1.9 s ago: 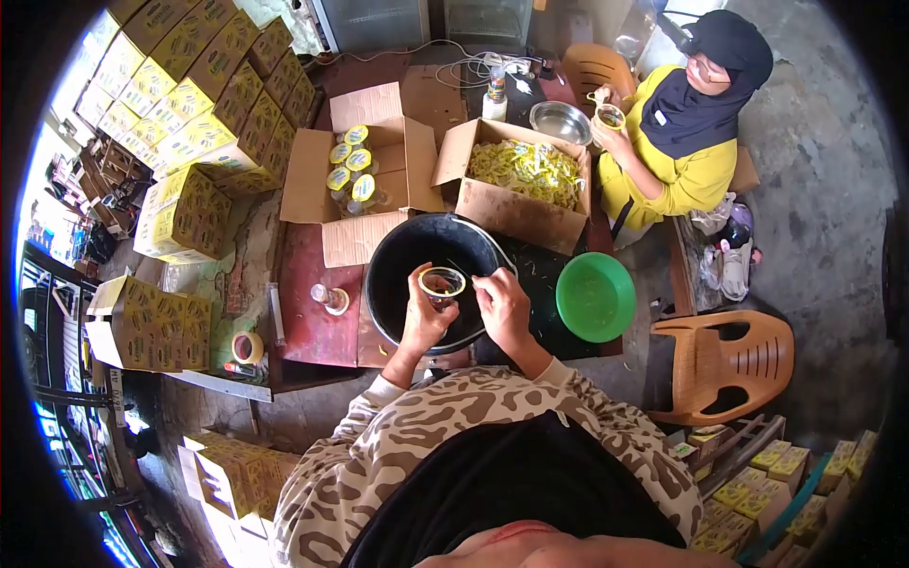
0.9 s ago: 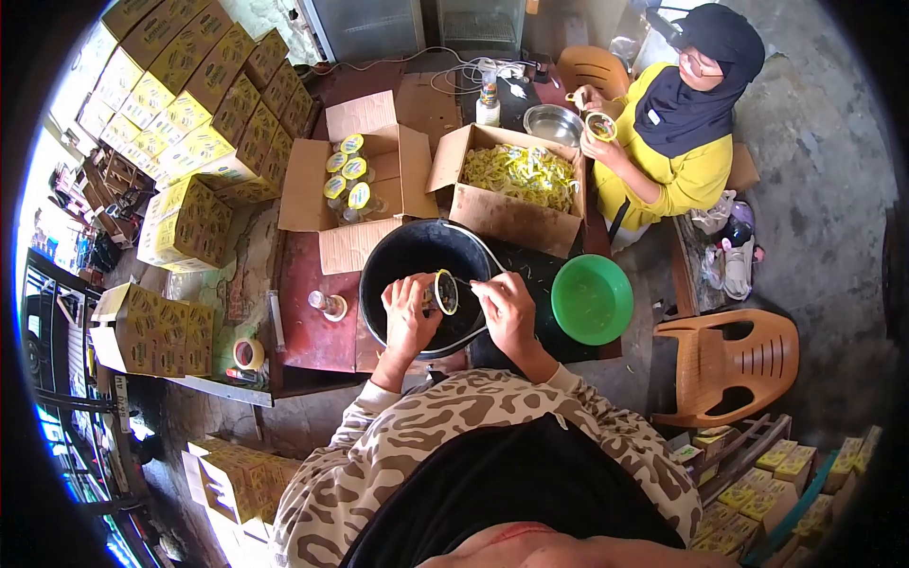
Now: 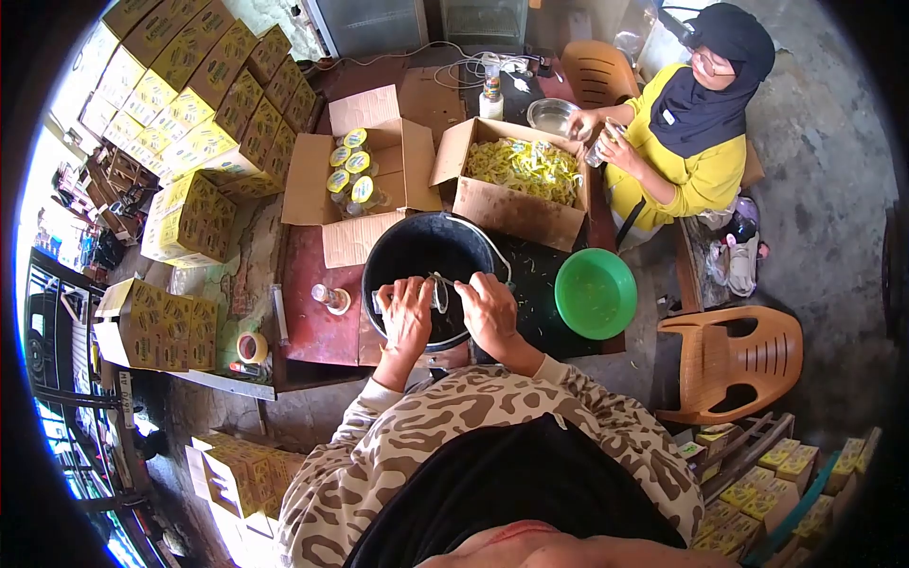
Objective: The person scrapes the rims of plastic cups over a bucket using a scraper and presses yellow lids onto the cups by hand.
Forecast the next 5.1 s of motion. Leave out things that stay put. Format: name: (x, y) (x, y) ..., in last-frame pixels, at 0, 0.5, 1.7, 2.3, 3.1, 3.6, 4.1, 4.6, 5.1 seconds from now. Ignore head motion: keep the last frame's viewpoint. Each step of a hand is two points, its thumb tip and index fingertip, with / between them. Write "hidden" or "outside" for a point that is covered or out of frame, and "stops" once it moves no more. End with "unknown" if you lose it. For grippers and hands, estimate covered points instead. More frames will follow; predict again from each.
clear plastic cup with trimmed yellow rim: (420, 295) (425, 300) (445, 294) (414, 260) (398, 274) (385, 283) (376, 292) (386, 306) (398, 305)
thin metal scraper blade: (446, 281) (442, 279) (458, 272) (466, 273) (456, 264) (417, 294) (409, 300) (416, 305) (431, 296)
left hand: (425, 299)/(430, 281) (429, 305)/(438, 291) (426, 282)/(430, 268) (401, 275)/(422, 276) (409, 292)/(396, 288) (401, 296)/(364, 260) (395, 300)/(361, 267) (405, 310)/(367, 285) (417, 305)/(377, 285)
right hand: (464, 296)/(460, 285) (457, 291)/(456, 288) (471, 285)/(469, 275) (479, 281)/(477, 276) (469, 276)/(471, 270) (437, 302)/(430, 296) (428, 310)/(421, 304) (429, 310)/(421, 307) (442, 302)/(437, 300)

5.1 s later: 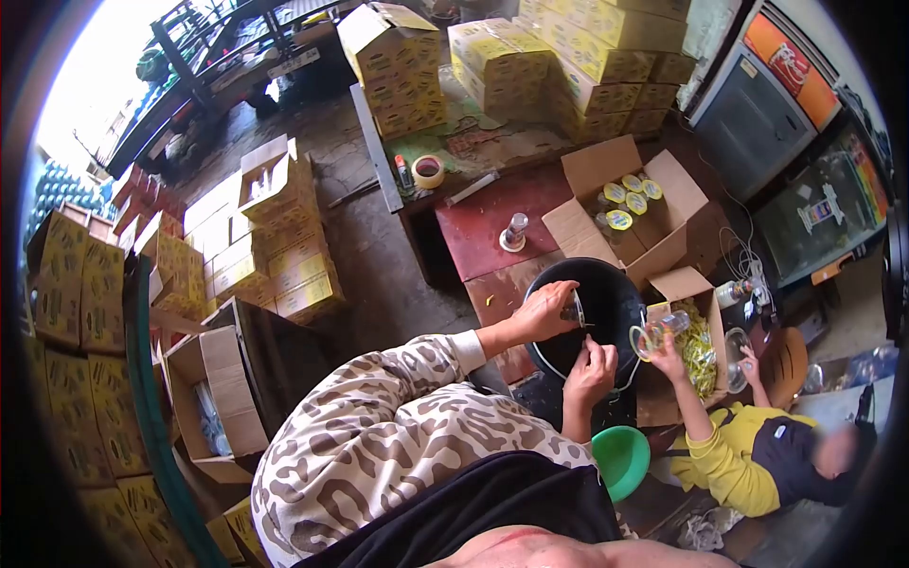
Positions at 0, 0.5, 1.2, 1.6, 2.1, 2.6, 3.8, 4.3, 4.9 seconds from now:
clear plastic cup with trimmed yellow rim: (567, 307) (569, 319) (592, 306) (595, 322) (606, 315) (593, 320) (594, 305) (550, 221) (511, 212)
thin metal scraper blade: (587, 332) (585, 327) (611, 339) (618, 342) (623, 338) (621, 322) (613, 327) (595, 324) (602, 329)
left hand: (573, 323)/(578, 281) (579, 341)/(578, 292) (581, 330)/(603, 285) (597, 340)/(606, 302) (605, 332)/(618, 290) (605, 324)/(604, 294) (592, 327)/(602, 288) (562, 230)/(559, 200) (512, 223)/(518, 201)
right hand: (586, 344)/(586, 339) (590, 343)/(591, 338) (608, 349)/(613, 346) (611, 352)/(618, 348) (616, 352)/(622, 347) (613, 335)/(618, 335) (607, 336)/(610, 338) (592, 341)/(597, 338) (595, 344)/(600, 342)

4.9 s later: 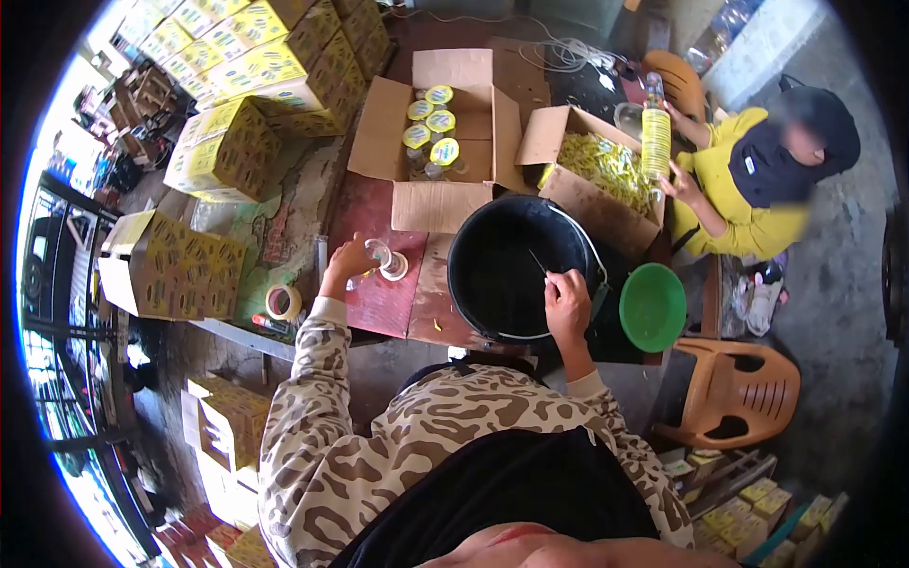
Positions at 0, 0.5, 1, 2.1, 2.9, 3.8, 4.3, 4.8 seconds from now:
clear plastic cup with trimmed yellow rim: (366, 257) (391, 262) hidden (389, 262) stops
clear plastic cup with yellow film lid: (442, 156) (442, 156) (442, 156) (442, 156) (442, 156) (454, 156) (494, 201) (527, 270)
thin metal scraper blade: (540, 264) (543, 261) (539, 269) (635, 309) (649, 315) (640, 344) (639, 268) (570, 272)
left hand: (378, 265)/(360, 242) (390, 270)/(391, 257) (398, 265)/(403, 251) (486, 265)/(468, 240) (444, 187)/(436, 176) (466, 169)/(447, 140) (502, 207)/(491, 178) (541, 289)/(525, 251)
right hand: (549, 281)/(550, 276) (551, 280)/(553, 277) (551, 281)/(553, 281) (634, 316)/(638, 315) (648, 322)/(653, 321) (639, 354)/(643, 354) (645, 281)/(649, 280) (586, 274)/(581, 269)

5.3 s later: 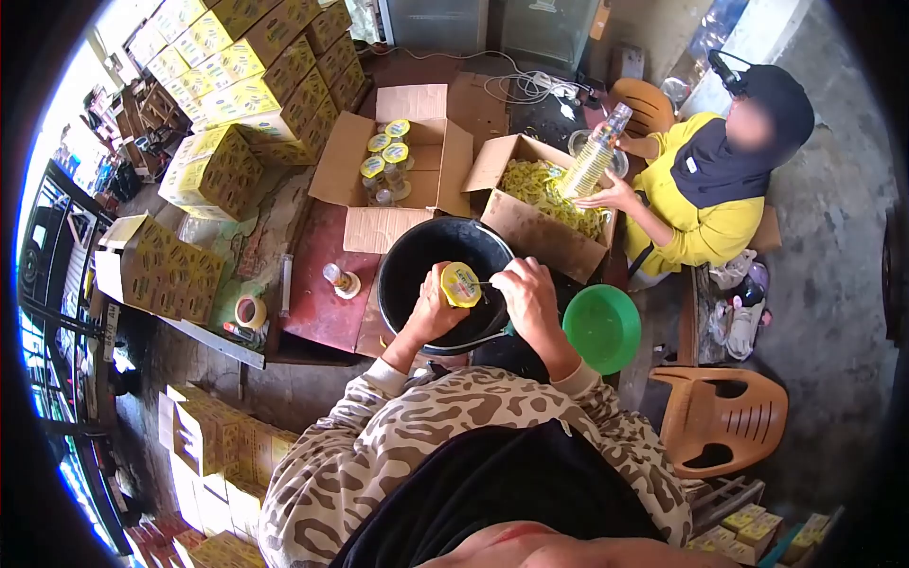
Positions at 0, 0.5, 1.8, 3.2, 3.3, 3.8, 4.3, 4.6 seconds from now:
clear plastic cup with yellow film lid: (457, 285) (453, 287) (443, 294) (439, 317) (442, 327) (439, 322) (436, 315) (442, 332)
thin metal scraper blade: (484, 284) (482, 275) (550, 317) (585, 323) (589, 324) (595, 332) (601, 337) (601, 339)
left hand: (467, 306)/(454, 266) (459, 305)/(450, 264) (435, 312)/(436, 285) (448, 333)/(427, 319) (445, 337)/(425, 324) (444, 334)/(424, 322) (443, 328)/(421, 314) (444, 339)/(423, 326)
right hand: (500, 285)/(496, 282) (505, 288)/(500, 282) (559, 328)/(565, 325) (596, 330)/(600, 326) (600, 331)/(603, 327) (603, 337)/(606, 332) (610, 344)/(613, 340) (609, 346)/(613, 342)

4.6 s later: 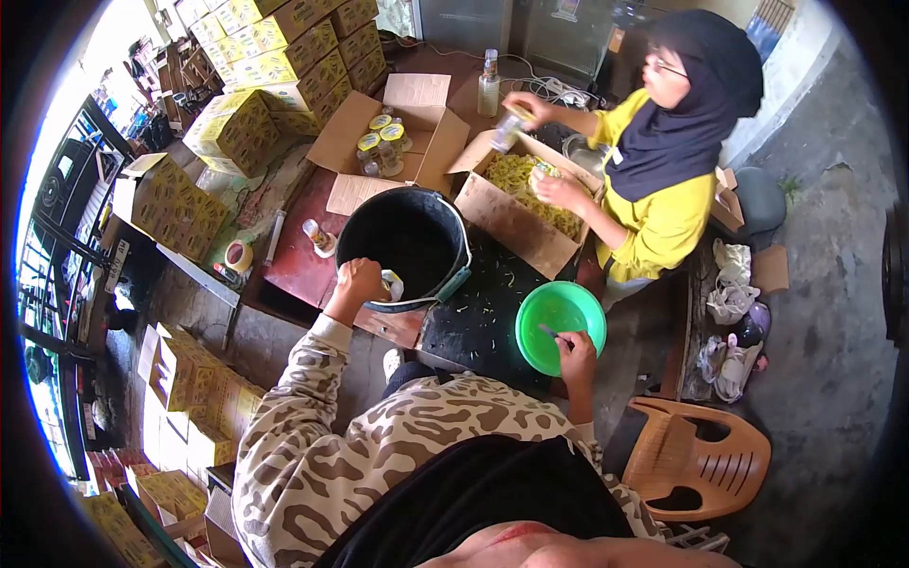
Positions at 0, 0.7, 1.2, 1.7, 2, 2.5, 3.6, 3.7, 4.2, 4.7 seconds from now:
clear plastic cup with yellow film lid: (381, 287) (379, 213) (387, 282) (390, 287) (390, 285) (392, 287) (404, 256) (411, 255) (422, 261) (392, 246)
thin metal scraper blade: (550, 332) (540, 331) (529, 328) (530, 325) (532, 316) (540, 310) (532, 295) (521, 284) (455, 260) (409, 247)
left hand: (385, 297)/(370, 282) (395, 222)/(379, 206) (395, 294)/(377, 282) (399, 296)/(379, 287) (400, 295)/(381, 286) (403, 295)/(382, 285) (416, 273)/(403, 241) (418, 276)/(408, 245) (438, 280)/(425, 241) (405, 263)/(393, 231)
right hand: (557, 341)/(562, 337) (547, 339)/(552, 336) (533, 338)/(539, 336) (536, 334)/(541, 331) (541, 326)/(546, 323) (548, 317)/(551, 314) (544, 302)/(548, 299) (537, 293)/(540, 290) (471, 265)/(475, 260) (432, 254)/(429, 246)

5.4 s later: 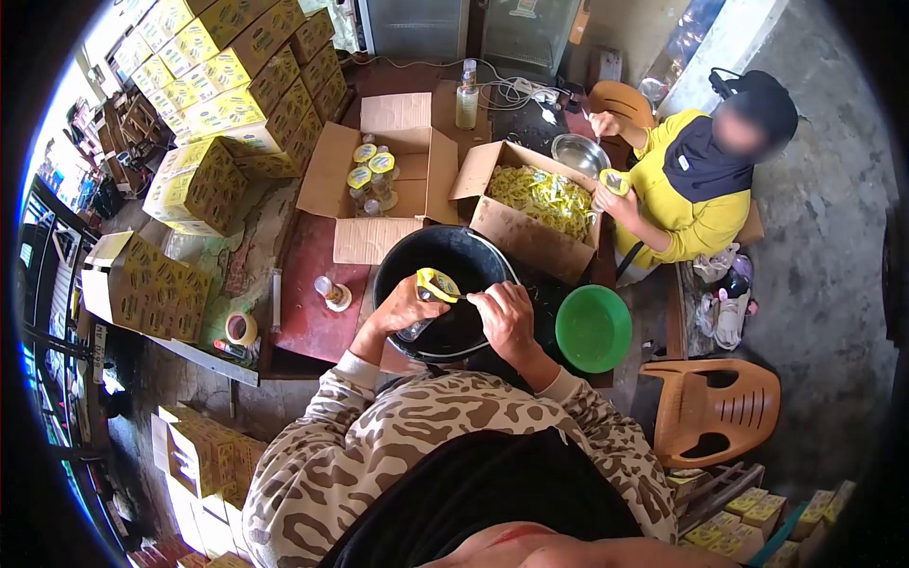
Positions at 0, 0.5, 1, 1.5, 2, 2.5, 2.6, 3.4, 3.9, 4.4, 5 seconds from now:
clear plastic cup with yellow film lid: (429, 297) (431, 286) (436, 291) (440, 296) (435, 306) (423, 313) (424, 315) (411, 319) (422, 307) (414, 290) (408, 289)
thin metal scraper blade: (460, 297) (535, 285) (521, 331) (470, 300) hidden hidden hidden hidden hidden hidden hidden
left hand: (446, 309)/(444, 291) (447, 304)/(437, 277) (454, 309)/(439, 280) (456, 314)/(441, 282) (455, 327)/(441, 293) (432, 340)/(434, 306) (432, 340)/(434, 308) (416, 340)/(416, 298) (430, 326)/(422, 293) (425, 298)/(414, 272) (416, 316)/(417, 279)
right hand: (475, 302)/(472, 299) (541, 299)/(546, 296) (525, 331)/(531, 328) (483, 310)/(483, 303) (440, 298)/(437, 282) (424, 300)/(420, 291) (427, 301)/(424, 295) (409, 295)/(404, 287) (428, 268)/(425, 269) (443, 250)/(436, 253) (435, 241)/(426, 248)

